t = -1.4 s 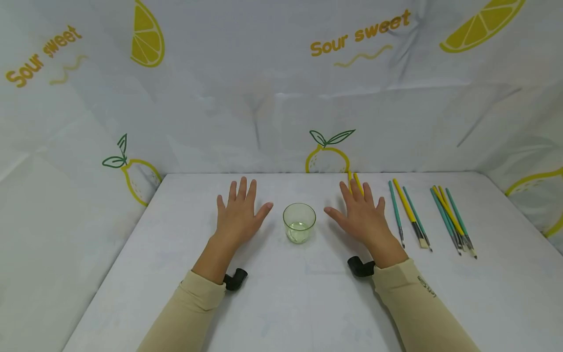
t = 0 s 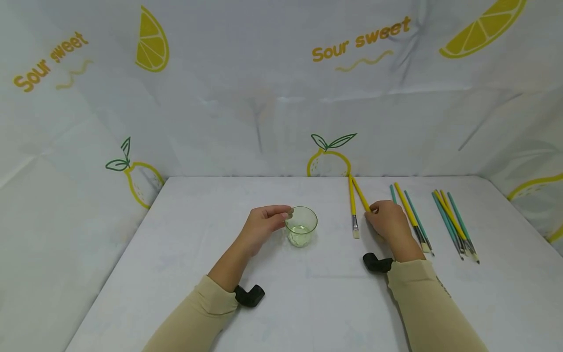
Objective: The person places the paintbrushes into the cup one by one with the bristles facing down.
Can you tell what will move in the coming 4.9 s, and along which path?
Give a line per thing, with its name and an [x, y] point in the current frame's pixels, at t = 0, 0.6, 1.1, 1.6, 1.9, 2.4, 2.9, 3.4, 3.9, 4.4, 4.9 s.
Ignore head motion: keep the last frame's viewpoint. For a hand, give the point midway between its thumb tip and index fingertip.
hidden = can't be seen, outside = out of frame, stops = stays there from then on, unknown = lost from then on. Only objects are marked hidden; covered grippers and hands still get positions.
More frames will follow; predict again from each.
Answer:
yellow flat paintbrush: [366, 205] [367, 190] [346, 173] [317, 196] [311, 201] stops
right hand: [376, 213] [375, 194] [348, 180] [322, 201] [317, 207] [316, 209] [345, 194] [364, 199] [358, 211] [365, 215] [367, 207]

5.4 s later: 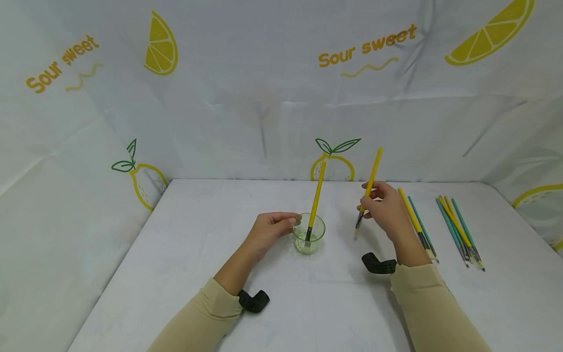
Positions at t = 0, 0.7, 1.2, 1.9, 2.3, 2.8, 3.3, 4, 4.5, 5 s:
yellow flat paintbrush: [368, 194] [364, 179] [350, 184] [326, 204] [324, 204] [318, 204] stops
teal paintbrush: [400, 212] [400, 212] [400, 212] [400, 212] [400, 212] [400, 212] [400, 212] [400, 212] [400, 212] [401, 223]
right hand: [370, 191] [364, 178] [353, 181] [330, 201] [329, 202] [324, 208] [322, 211] [367, 195] [409, 210] [408, 218]

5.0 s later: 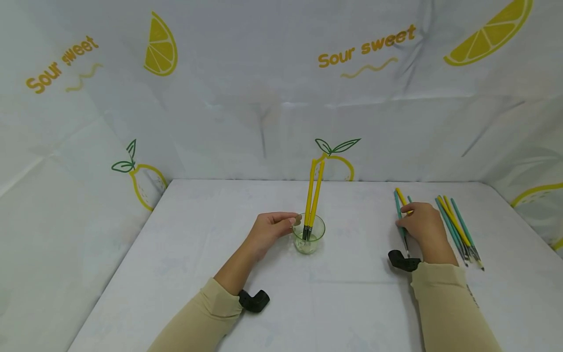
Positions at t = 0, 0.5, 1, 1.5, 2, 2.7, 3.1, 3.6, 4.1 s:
teal paintbrush: [401, 222] [401, 221] [398, 217] [391, 207] [375, 192] [344, 189] [326, 203] [322, 205] [319, 205]
right hand: [408, 218] [408, 217] [405, 213] [398, 199] [380, 184] [351, 186] [332, 200] [328, 207] [326, 210]

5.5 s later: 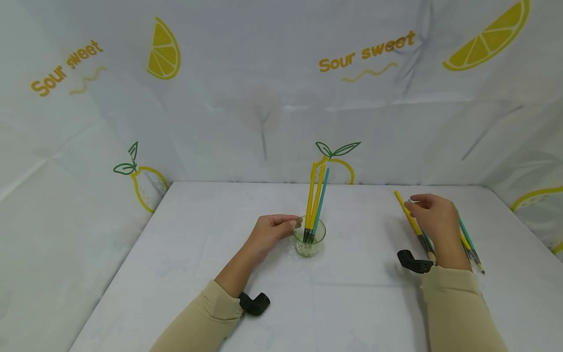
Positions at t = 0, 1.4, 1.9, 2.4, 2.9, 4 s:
wide yellow flat paintbrush: [415, 225] [406, 217] [394, 205] [371, 201] [364, 188] [329, 207]
right hand: [416, 201] [414, 207] [401, 194] [377, 192] [369, 184] [335, 202]

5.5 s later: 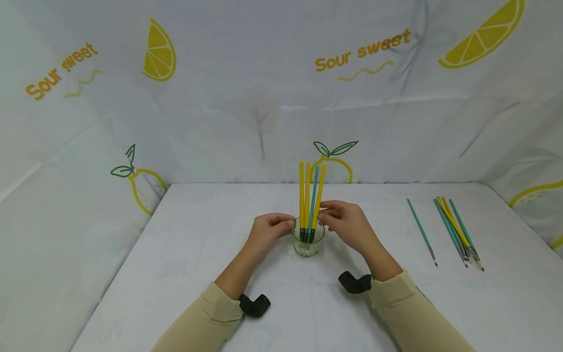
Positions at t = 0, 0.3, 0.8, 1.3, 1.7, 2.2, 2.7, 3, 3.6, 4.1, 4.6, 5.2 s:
thin teal paintbrush: [421, 232] [421, 232] [421, 232] [421, 232] [422, 230] [419, 230] [416, 223] [406, 211] [381, 187] [344, 191] [326, 208] [321, 212]
right hand: [325, 211] [333, 208] [388, 193] [423, 214] [428, 224] [427, 223] [423, 215] [412, 200] [387, 179] [351, 188] [333, 202] [328, 210]

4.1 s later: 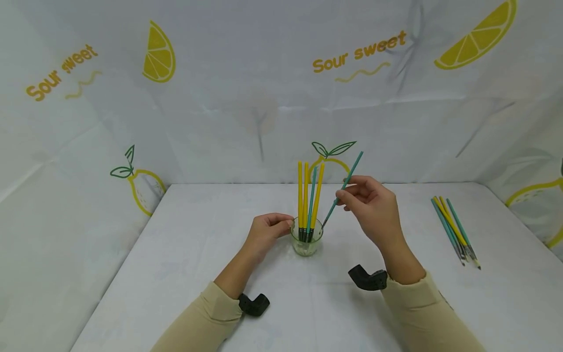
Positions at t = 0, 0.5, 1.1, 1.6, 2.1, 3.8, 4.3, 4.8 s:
thin teal paintbrush: [341, 191] [324, 208] [319, 212] stops
thin yellow paintbrush: [456, 232] [456, 232] [456, 232] [456, 232] [456, 232] [442, 218] [393, 194] [350, 189]
right hand: [348, 188] [331, 202] [326, 209] [327, 210] [373, 202] [452, 217] [400, 193] [361, 183]

